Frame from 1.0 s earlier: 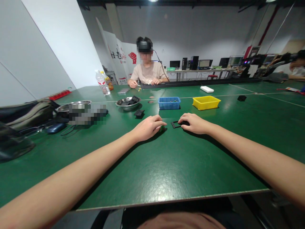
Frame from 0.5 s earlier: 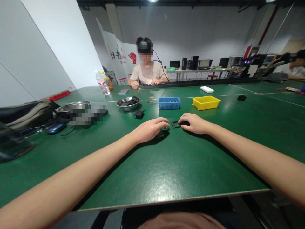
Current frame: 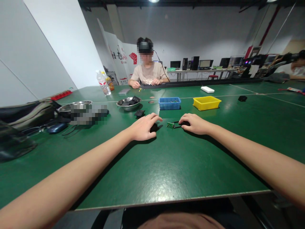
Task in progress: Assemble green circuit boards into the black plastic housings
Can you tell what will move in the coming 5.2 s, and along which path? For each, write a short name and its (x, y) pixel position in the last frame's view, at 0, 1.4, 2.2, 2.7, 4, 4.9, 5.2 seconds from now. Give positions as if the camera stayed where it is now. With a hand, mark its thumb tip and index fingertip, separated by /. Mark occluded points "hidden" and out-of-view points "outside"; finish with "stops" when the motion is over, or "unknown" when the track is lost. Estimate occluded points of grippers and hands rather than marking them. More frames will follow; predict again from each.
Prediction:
black plastic housing: (154, 128) (160, 124) (160, 125) (160, 125) (161, 126) stops
left hand: (155, 133)/(161, 122) (157, 129)/(160, 122) (157, 129)/(160, 121) (157, 129)/(160, 122) (162, 131)/(159, 126) stops
right hand: (182, 126)/(179, 125) (176, 133)/(169, 132) (176, 134)/(171, 134) (176, 133)/(168, 130) (177, 133)/(170, 130) stops

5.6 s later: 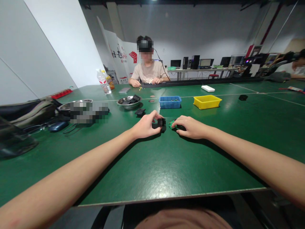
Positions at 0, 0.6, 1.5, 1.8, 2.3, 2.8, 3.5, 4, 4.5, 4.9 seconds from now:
right hand: (178, 132)/(172, 130) (177, 132)/(174, 132) (177, 132)/(169, 127) (175, 133)/(170, 128) (176, 127)/(171, 125) (177, 126)/(172, 127) (176, 128)/(173, 130) (176, 124)/(174, 127) (177, 123)/(174, 125) (178, 123)/(176, 125)

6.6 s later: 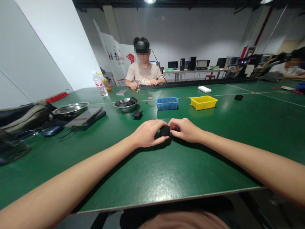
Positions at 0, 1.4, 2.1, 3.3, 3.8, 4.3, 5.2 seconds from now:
black plastic housing: (165, 132) (166, 131) (166, 132) (166, 130) (165, 129) (161, 128) (159, 128)
left hand: (168, 137)/(167, 130) (167, 136)/(168, 127) (167, 136)/(167, 128) (167, 134)/(166, 128) (166, 134)/(166, 127) (166, 133)/(164, 125) (164, 131)/(160, 128)
right hand: (171, 133)/(169, 132) (170, 133)/(166, 125) (170, 133)/(165, 125) (172, 133)/(166, 124) (172, 129)/(167, 122) (175, 124)/(172, 120) (177, 127)/(174, 126)

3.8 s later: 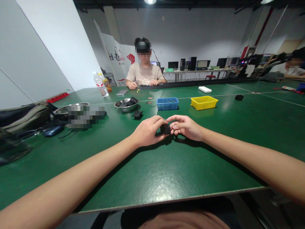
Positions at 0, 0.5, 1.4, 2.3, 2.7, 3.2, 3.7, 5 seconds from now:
black plastic housing: (165, 129) (162, 128) (159, 128) (162, 129) (165, 132) stops
black rectangular plastic frame: hidden hidden (175, 125) (171, 121) (166, 128) stops
left hand: (167, 134)/(166, 127) (166, 133)/(165, 125) (164, 131)/(160, 128) (165, 134)/(162, 129) (170, 139)/(165, 132) (168, 137)/(165, 129) (168, 139)/(164, 131) (168, 137)/(163, 132)
right hand: (172, 129)/(167, 122) (175, 124)/(172, 120) (177, 127)/(174, 126) (173, 124)/(173, 123) (170, 134)/(168, 130) (169, 135)/(168, 131) stops

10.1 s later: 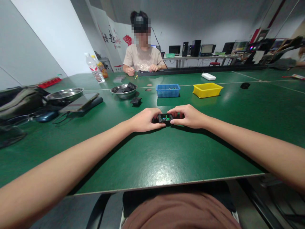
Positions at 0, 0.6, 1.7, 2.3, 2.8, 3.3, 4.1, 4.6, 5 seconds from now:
left hand: (166, 126)/(161, 122) (166, 128)/(166, 116) (163, 119)/(165, 117) (163, 115)/(160, 122) (168, 118)/(165, 118) (169, 125)/(166, 118) (168, 124)/(166, 119) (168, 124)/(165, 121) (169, 124)/(164, 123)
right hand: (170, 124)/(166, 117) (171, 124)/(168, 118) (170, 123)/(167, 118) (170, 123)/(167, 117) (172, 125)/(170, 114) (172, 125)/(170, 114) (169, 124)/(170, 119) (169, 124)/(171, 120) (169, 124)/(173, 122)

